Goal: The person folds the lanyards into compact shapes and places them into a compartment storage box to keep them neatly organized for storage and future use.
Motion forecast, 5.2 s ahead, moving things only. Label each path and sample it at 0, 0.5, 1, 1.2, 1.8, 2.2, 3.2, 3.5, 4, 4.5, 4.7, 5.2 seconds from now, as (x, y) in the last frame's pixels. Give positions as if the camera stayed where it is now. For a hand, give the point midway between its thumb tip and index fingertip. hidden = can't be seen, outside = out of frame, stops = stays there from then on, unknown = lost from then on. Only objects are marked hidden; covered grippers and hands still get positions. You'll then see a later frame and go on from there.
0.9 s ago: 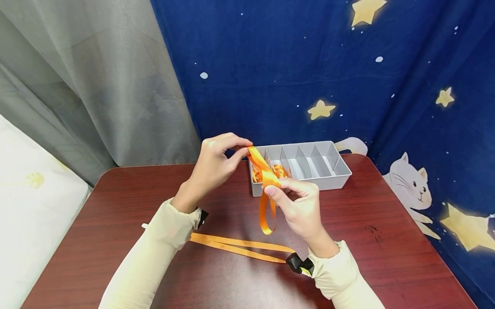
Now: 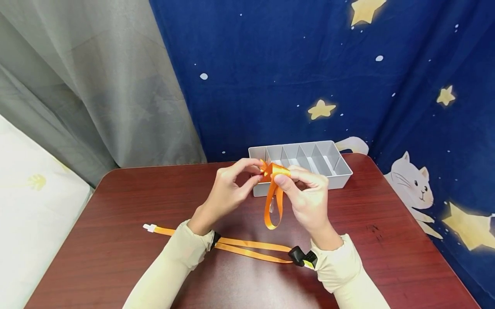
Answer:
orange lanyard with white clip: (273, 187) (273, 186) (274, 184) (274, 183) (274, 181) (275, 180) (273, 178) (272, 178) (272, 180) (275, 178) stops
left hand: (258, 172) (259, 186) (264, 188) (263, 190) (271, 201) (274, 200) (274, 193) (275, 194) (275, 199) (273, 198) (269, 195) (262, 191)
right hand: (271, 178) (274, 172) (275, 167) (275, 167) (274, 165) (273, 163) (270, 162) (270, 162) (270, 164) (275, 163) (282, 163) (285, 166)

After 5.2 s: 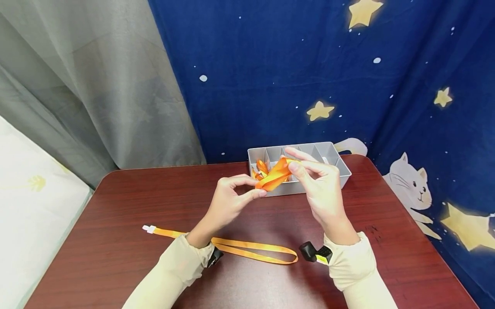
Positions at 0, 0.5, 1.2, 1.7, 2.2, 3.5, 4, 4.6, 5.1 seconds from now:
orange lanyard with white clip: (276, 176) (274, 178) (273, 181) (275, 184) (273, 190) (272, 202) (270, 204) (266, 200) (267, 197)
left hand: (261, 191) (254, 187) (251, 185) (253, 189) (251, 188) (260, 200) (259, 198) (256, 196) (256, 195)
right hand: (284, 166) (284, 183) (284, 184) (286, 187) (282, 192) (264, 192) (260, 194) (263, 193) (264, 188)

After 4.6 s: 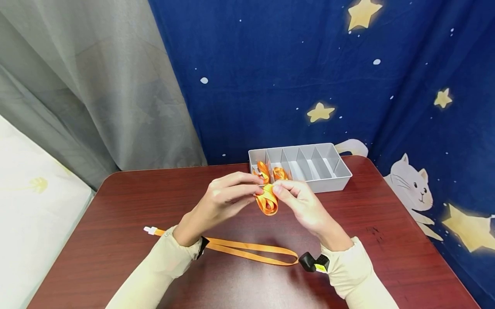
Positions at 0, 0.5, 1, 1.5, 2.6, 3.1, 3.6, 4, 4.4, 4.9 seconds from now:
orange lanyard with white clip: (267, 201) (268, 198) (267, 190) (271, 190) (297, 173) (305, 168) (304, 163) (302, 163) (300, 163) (295, 163)
left hand: (256, 197) (256, 196) (255, 190) (262, 189) (259, 183) (255, 188) stops
right hand: (264, 194) (264, 189) (259, 192) (265, 191) (289, 170) (300, 166) (300, 159) (297, 162) (295, 163) (292, 165)

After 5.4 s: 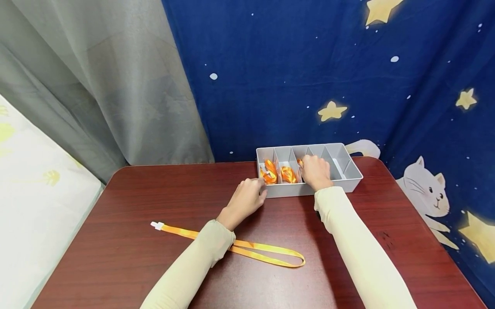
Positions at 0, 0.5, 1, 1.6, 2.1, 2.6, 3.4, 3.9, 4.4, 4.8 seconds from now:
left hand: (262, 190) (262, 189) (263, 191) (256, 198) (244, 219) (235, 235) (222, 249) stops
right hand: (299, 167) (298, 164) (297, 161) (280, 182) (265, 214) (259, 243) (258, 257) (259, 256) stops

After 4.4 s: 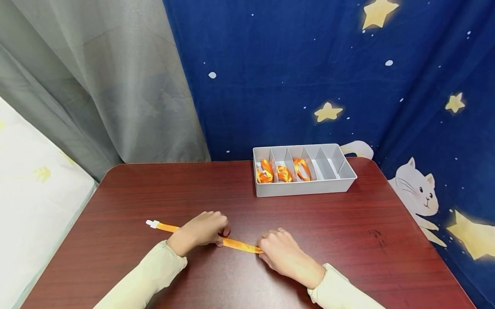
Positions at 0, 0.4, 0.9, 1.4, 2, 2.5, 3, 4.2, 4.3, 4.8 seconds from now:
orange lanyard with white clip: (229, 243) (229, 243) (232, 237) (236, 232) (242, 232) (244, 223) (247, 204) (255, 206) (254, 204) (259, 202)
left hand: (218, 243) (219, 244) (221, 242) (226, 236) (229, 238) (232, 226) (241, 206) (252, 187) (252, 185) (255, 180)
right hand: (256, 253) (258, 253) (260, 244) (264, 239) (268, 235) (267, 230) (259, 218) (254, 206) (254, 205) (259, 197)

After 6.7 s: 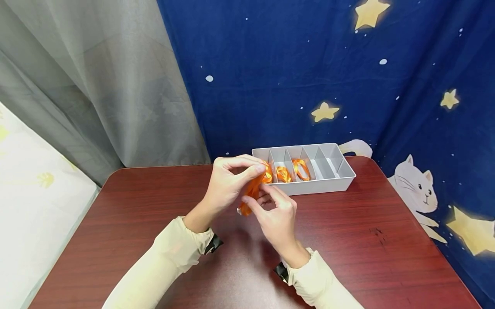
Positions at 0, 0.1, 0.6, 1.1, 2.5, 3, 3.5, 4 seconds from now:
orange lanyard with white clip: (251, 191) (251, 191) (253, 191) (254, 196) (251, 192) (260, 188) (266, 186) (267, 188)
left hand: (261, 169) (260, 169) (261, 173) (257, 167) (239, 159) (242, 164) (249, 181) (253, 193)
right hand: (243, 194) (242, 194) (240, 200) (242, 206) (248, 209) (257, 201) (268, 189) (269, 183)

